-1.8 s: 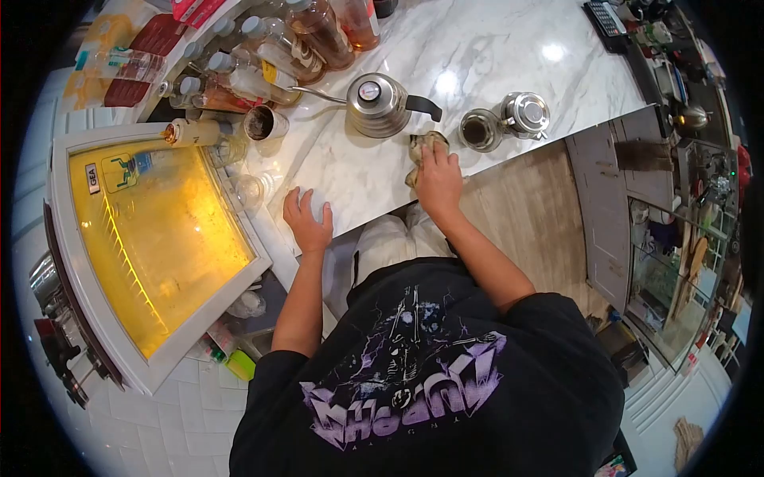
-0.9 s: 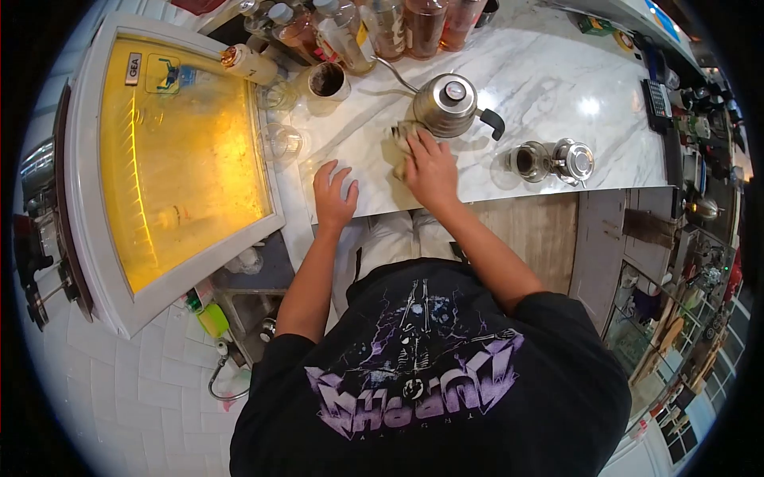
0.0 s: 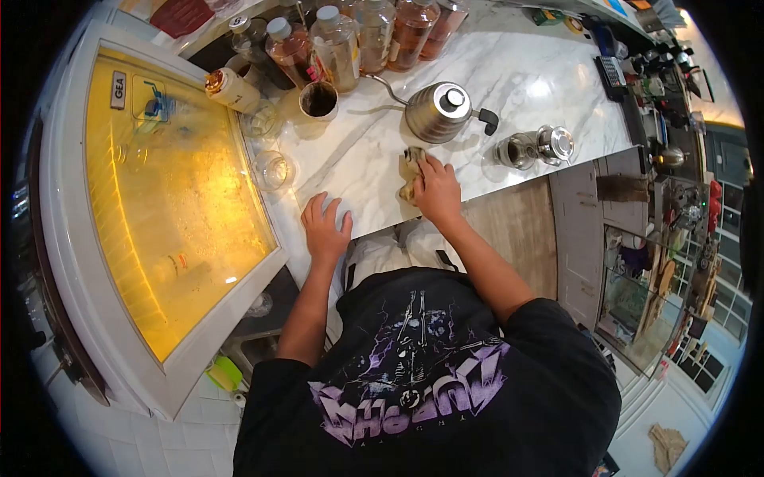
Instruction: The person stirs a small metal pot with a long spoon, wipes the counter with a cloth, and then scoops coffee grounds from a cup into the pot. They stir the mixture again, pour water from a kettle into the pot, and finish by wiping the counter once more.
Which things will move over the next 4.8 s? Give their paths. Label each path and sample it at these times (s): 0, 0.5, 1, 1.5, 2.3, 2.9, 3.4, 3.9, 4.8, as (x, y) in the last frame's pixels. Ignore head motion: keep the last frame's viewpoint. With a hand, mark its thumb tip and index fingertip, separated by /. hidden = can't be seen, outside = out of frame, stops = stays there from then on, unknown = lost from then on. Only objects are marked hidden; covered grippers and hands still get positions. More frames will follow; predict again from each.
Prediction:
beige cleaning cloth: (412, 171) (430, 169) (430, 169) (436, 175) (420, 189) (411, 202) (404, 183) (385, 183) (387, 182)
right hand: (418, 180)/(419, 160) (438, 164)/(439, 149) (440, 164)/(437, 150) (446, 170)/(445, 154) (429, 197)/(422, 185) (424, 207)/(415, 194) (416, 186)/(408, 173) (387, 171)/(383, 160) (397, 189)/(387, 174)

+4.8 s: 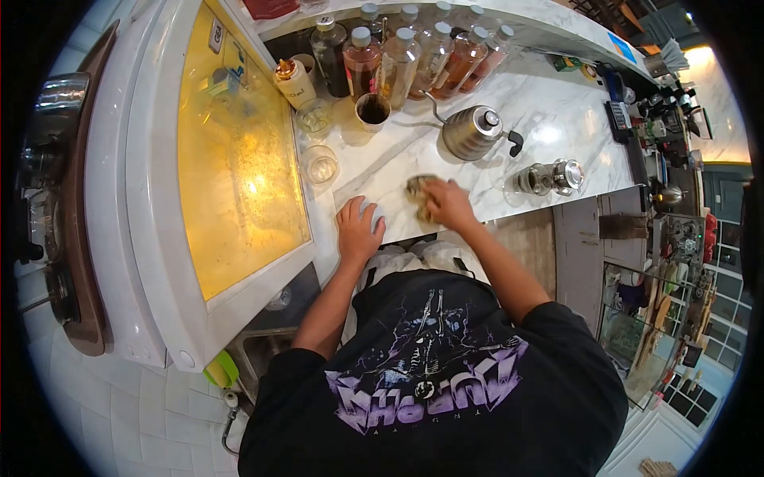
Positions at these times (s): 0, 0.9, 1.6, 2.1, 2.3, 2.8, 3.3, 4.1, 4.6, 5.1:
beige cleaning cloth: (420, 196) (460, 226) (456, 178) (463, 181) stops
round steel lid: (572, 174) (572, 174) (572, 174) (572, 174) (572, 174) (573, 174) (591, 167) (570, 181) (562, 189) (561, 192)
right hand: (431, 201)/(423, 187) (480, 226)/(474, 213) (481, 195)/(480, 177) (585, 207)/(578, 202) (584, 196)/(577, 197) (575, 188)/(570, 195) (594, 183)/(588, 188) (572, 192)/(566, 196) (561, 201)/(556, 206) (560, 212)/(554, 209)

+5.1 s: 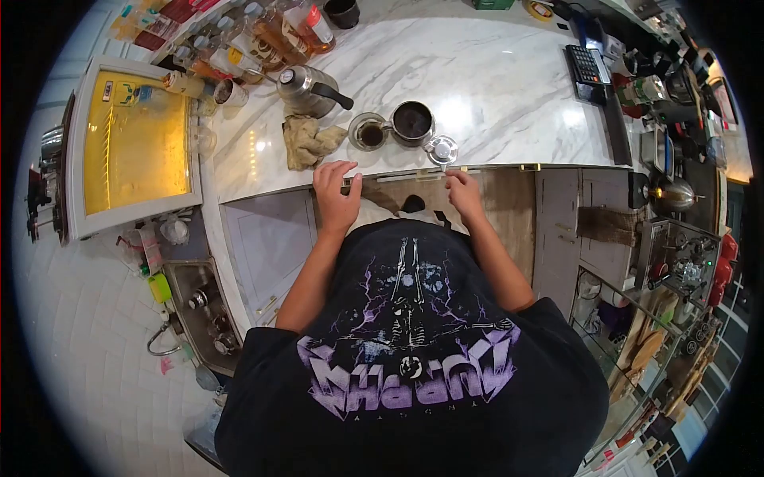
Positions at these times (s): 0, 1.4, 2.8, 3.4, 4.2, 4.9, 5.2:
long metal bar spoon: hidden (221, 69) (234, 69) (446, 94) (453, 104) (441, 98) (450, 102)
left hand: (357, 177)/(353, 166) (219, 162)/(215, 151) (225, 166)/(222, 156) (277, 156)/(272, 142) (375, 143)/(369, 125) (385, 133)/(381, 123) (382, 132)/(380, 123)
right hand: (448, 179)/(443, 175) (214, 75)/(224, 72) (226, 69)/(227, 72) (427, 86)/(426, 88) (432, 110)/(433, 109) (443, 95)/(444, 92) (453, 98)/(453, 97)

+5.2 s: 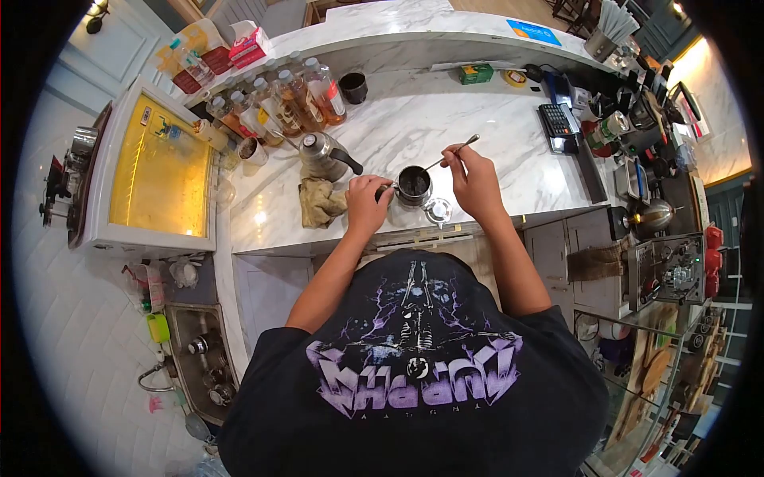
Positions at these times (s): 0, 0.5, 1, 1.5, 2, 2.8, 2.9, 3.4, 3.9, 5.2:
long metal bar spoon: (445, 159) (443, 165) (450, 162) (446, 167) (451, 159) (451, 160) (453, 164) (433, 169) stops
right hand: (447, 156)/(448, 155) (445, 164)/(443, 162) (453, 159)/(454, 160) (448, 159)/(454, 164) (456, 150)/(462, 153) (445, 158)/(450, 157) (449, 161)/(455, 158) (430, 163)/(434, 151) (431, 149)/(430, 135) (444, 159)/(442, 143)

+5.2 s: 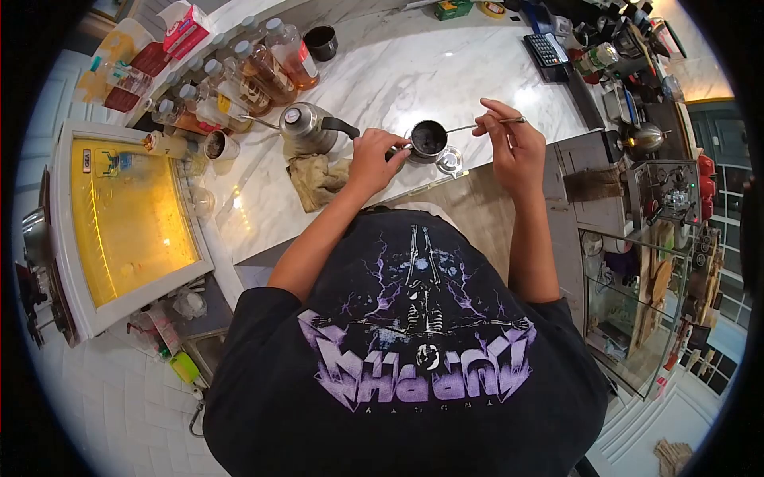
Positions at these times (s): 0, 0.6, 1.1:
long metal bar spoon: (473, 126) (468, 121) (488, 120)

